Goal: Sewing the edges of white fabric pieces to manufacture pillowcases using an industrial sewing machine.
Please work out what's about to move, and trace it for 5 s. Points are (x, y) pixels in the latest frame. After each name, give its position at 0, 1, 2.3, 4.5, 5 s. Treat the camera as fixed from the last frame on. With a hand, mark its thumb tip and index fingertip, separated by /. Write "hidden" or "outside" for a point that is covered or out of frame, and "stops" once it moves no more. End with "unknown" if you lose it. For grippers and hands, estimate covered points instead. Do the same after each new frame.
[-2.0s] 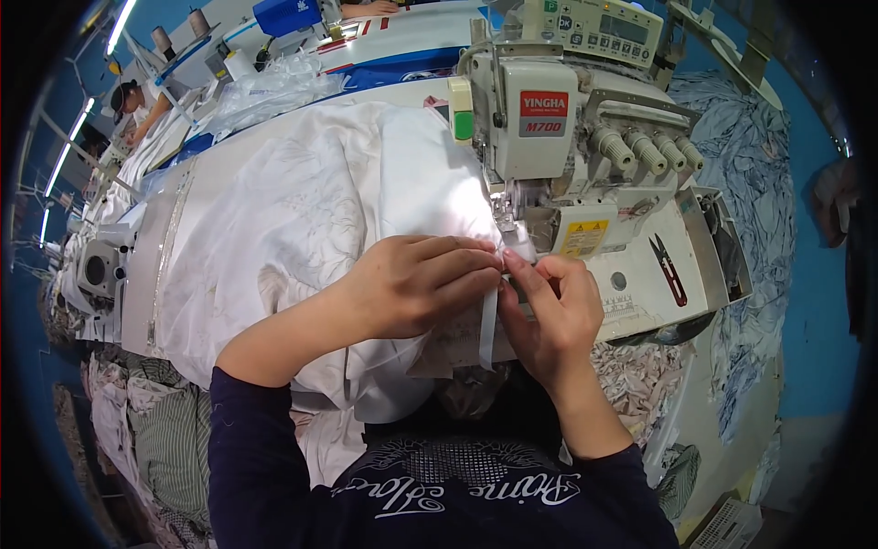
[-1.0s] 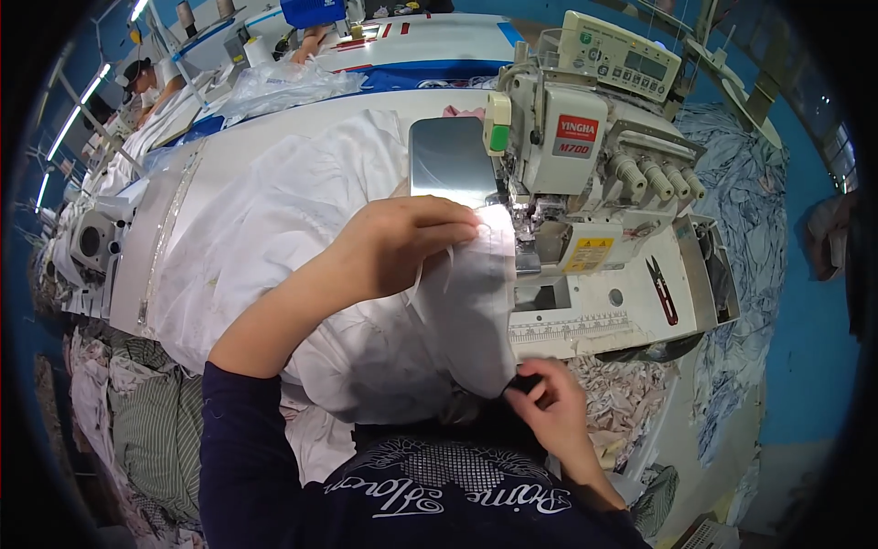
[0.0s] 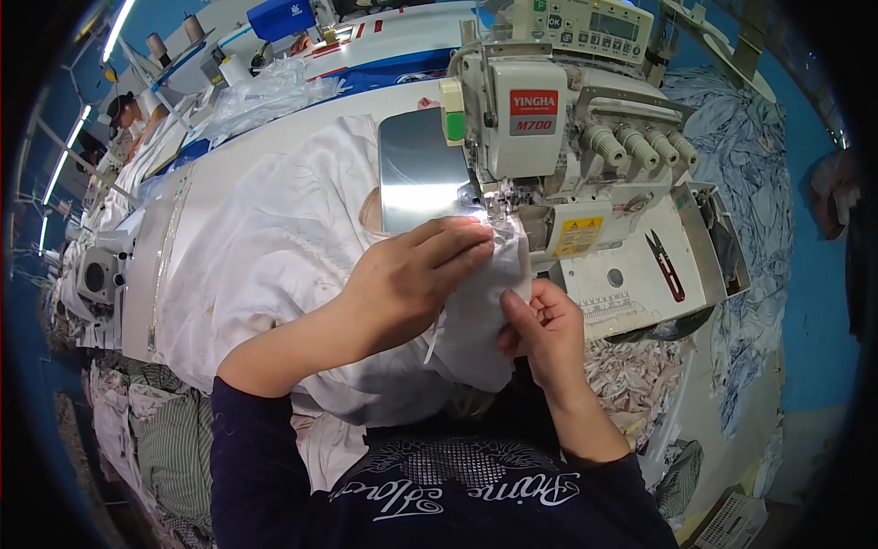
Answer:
white and beige pillowcase with ties: (318, 261) (316, 264) (366, 282) (273, 465) (351, 327)
left hand: (440, 276)/(486, 247) (448, 289)/(496, 258) (409, 183)/(447, 167) (44, 384)/(50, 402) unknown
right hand: (508, 299)/(504, 297) (516, 280)/(536, 240) (507, 286)/(508, 293) (333, 483)/(325, 446) (425, 405)/(405, 383)

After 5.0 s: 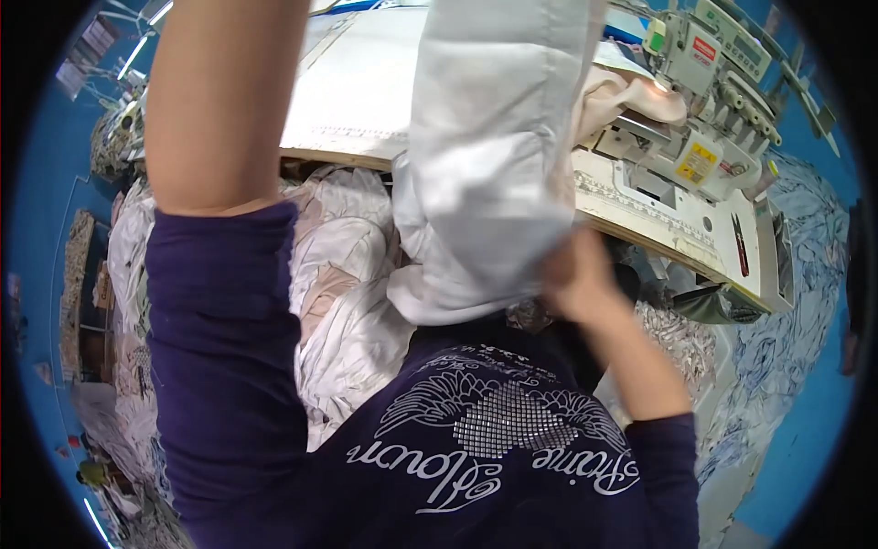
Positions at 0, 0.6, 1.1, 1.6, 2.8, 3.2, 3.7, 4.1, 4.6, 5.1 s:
white and beige pillowcase with ties: (501, 158) (544, 153) (543, 203) (516, 188) (549, 122) (556, 97) (559, 66) (560, 57) (565, 126) (580, 79)
right hand: (532, 259)/(518, 235) (668, 360)/(669, 330) (601, 350)/(597, 353) (541, 284)/(553, 262) (655, 161)/(648, 166) (652, 161)/(652, 173) stops

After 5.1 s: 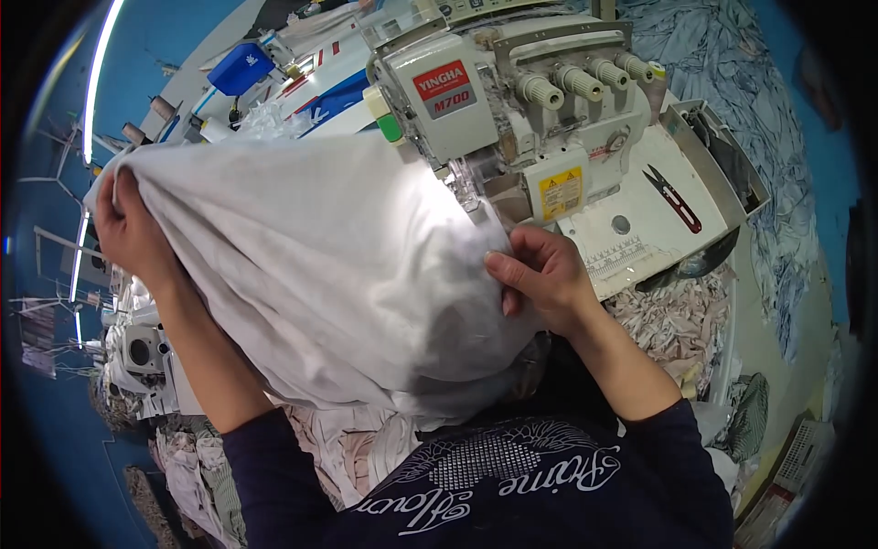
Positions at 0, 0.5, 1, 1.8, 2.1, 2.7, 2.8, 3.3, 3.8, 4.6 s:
white and beige pillowcase with ties: (350, 268) (390, 291) (345, 276) (357, 306) (337, 304) (324, 253) (310, 254) (374, 279) (335, 276) (374, 284)
left hand: (127, 174)/(127, 171) (264, 309)/(258, 305) (162, 201)/(159, 199) (156, 369)/(149, 344) (119, 295)/(97, 278) (100, 127)/(98, 123) (106, 128)/(104, 127) (266, 324)/(258, 317) (111, 176)/(110, 166) (272, 316)/(259, 313)

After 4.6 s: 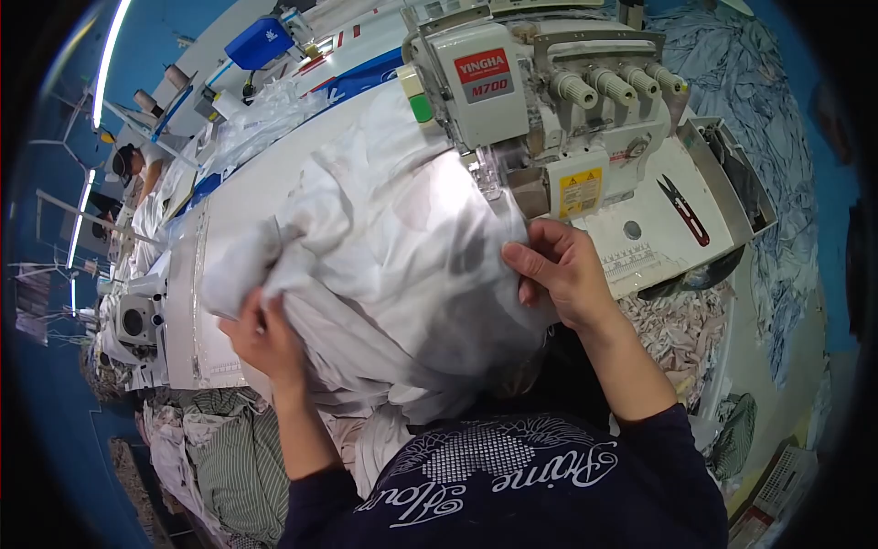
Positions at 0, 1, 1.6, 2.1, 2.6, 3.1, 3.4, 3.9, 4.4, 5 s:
white and beige pillowcase with ties: (384, 268) (384, 265) (378, 256) (364, 242) (335, 220) (336, 228) (329, 228) (329, 221) (312, 224) (305, 278)
left hand: (275, 293)/(261, 289) (256, 274)/(248, 267) (215, 144)/(209, 141) (198, 99)/(191, 100) (174, 67)/(169, 69) (473, 290)/(515, 239) (471, 251)/(501, 212) (454, 266)/(481, 242) (422, 206)/(457, 185) (397, 191)/(398, 166)
right hand: (506, 251)/(518, 261) (505, 249)/(517, 262) (504, 254)/(514, 259) (506, 252)/(512, 259) (503, 254)/(513, 260) (508, 242)/(506, 247) (524, 229)/(510, 238) (514, 247)/(524, 232) (517, 238)/(516, 215) (692, 204)/(694, 194)

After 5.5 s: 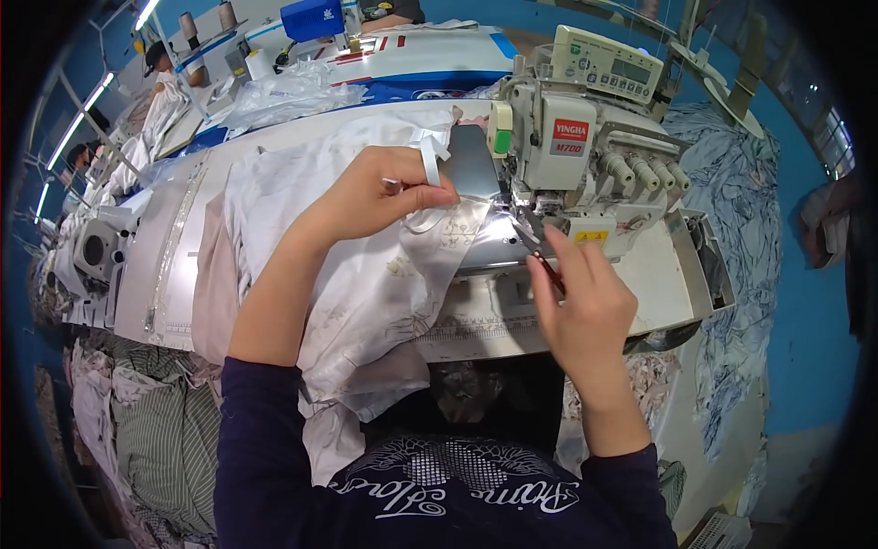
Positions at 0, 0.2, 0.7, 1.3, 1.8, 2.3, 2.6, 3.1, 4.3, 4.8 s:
white and beige pillowcase with ties: (350, 268) (353, 267) (334, 269) (326, 279) (353, 279) (347, 355) (267, 425) hidden outside outside
red and black thread snips: (535, 250) (514, 226) (570, 246) (660, 287) (660, 287) (660, 287) (660, 287) hidden hidden hidden
white satin pillowcase: hidden hidden hidden hidden hidden hidden hidden hidden (344, 486) (270, 464)
left hand: (448, 200)/(450, 197) (446, 195)/(448, 194) (395, 232)/(390, 214) (245, 309)/(220, 296) (322, 399)/(331, 381) (290, 441)/(294, 429) (212, 479)/(198, 466) unknown
right hand: (548, 262)/(557, 233) (527, 249)/(533, 222) (585, 264)/(597, 239) (513, 338)/(522, 299) (351, 368)/(344, 346) (361, 394)/(358, 366) (294, 473)/(274, 445) (286, 468)/(288, 461) (367, 478)/(342, 477) (257, 396)/(263, 411)

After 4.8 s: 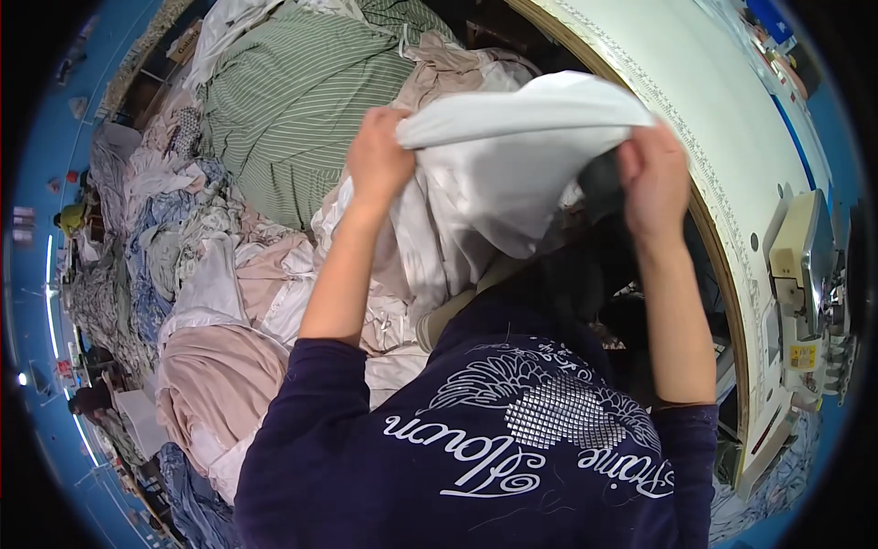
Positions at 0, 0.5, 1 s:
white satin pillowcase: (494, 172) (439, 165) (423, 119)
left hand: (405, 135)/(408, 121) (443, 67)/(454, 50) unknown
right hand: (637, 126)/(624, 139) (549, 142)/(596, 42) (523, 217)/(526, 196)

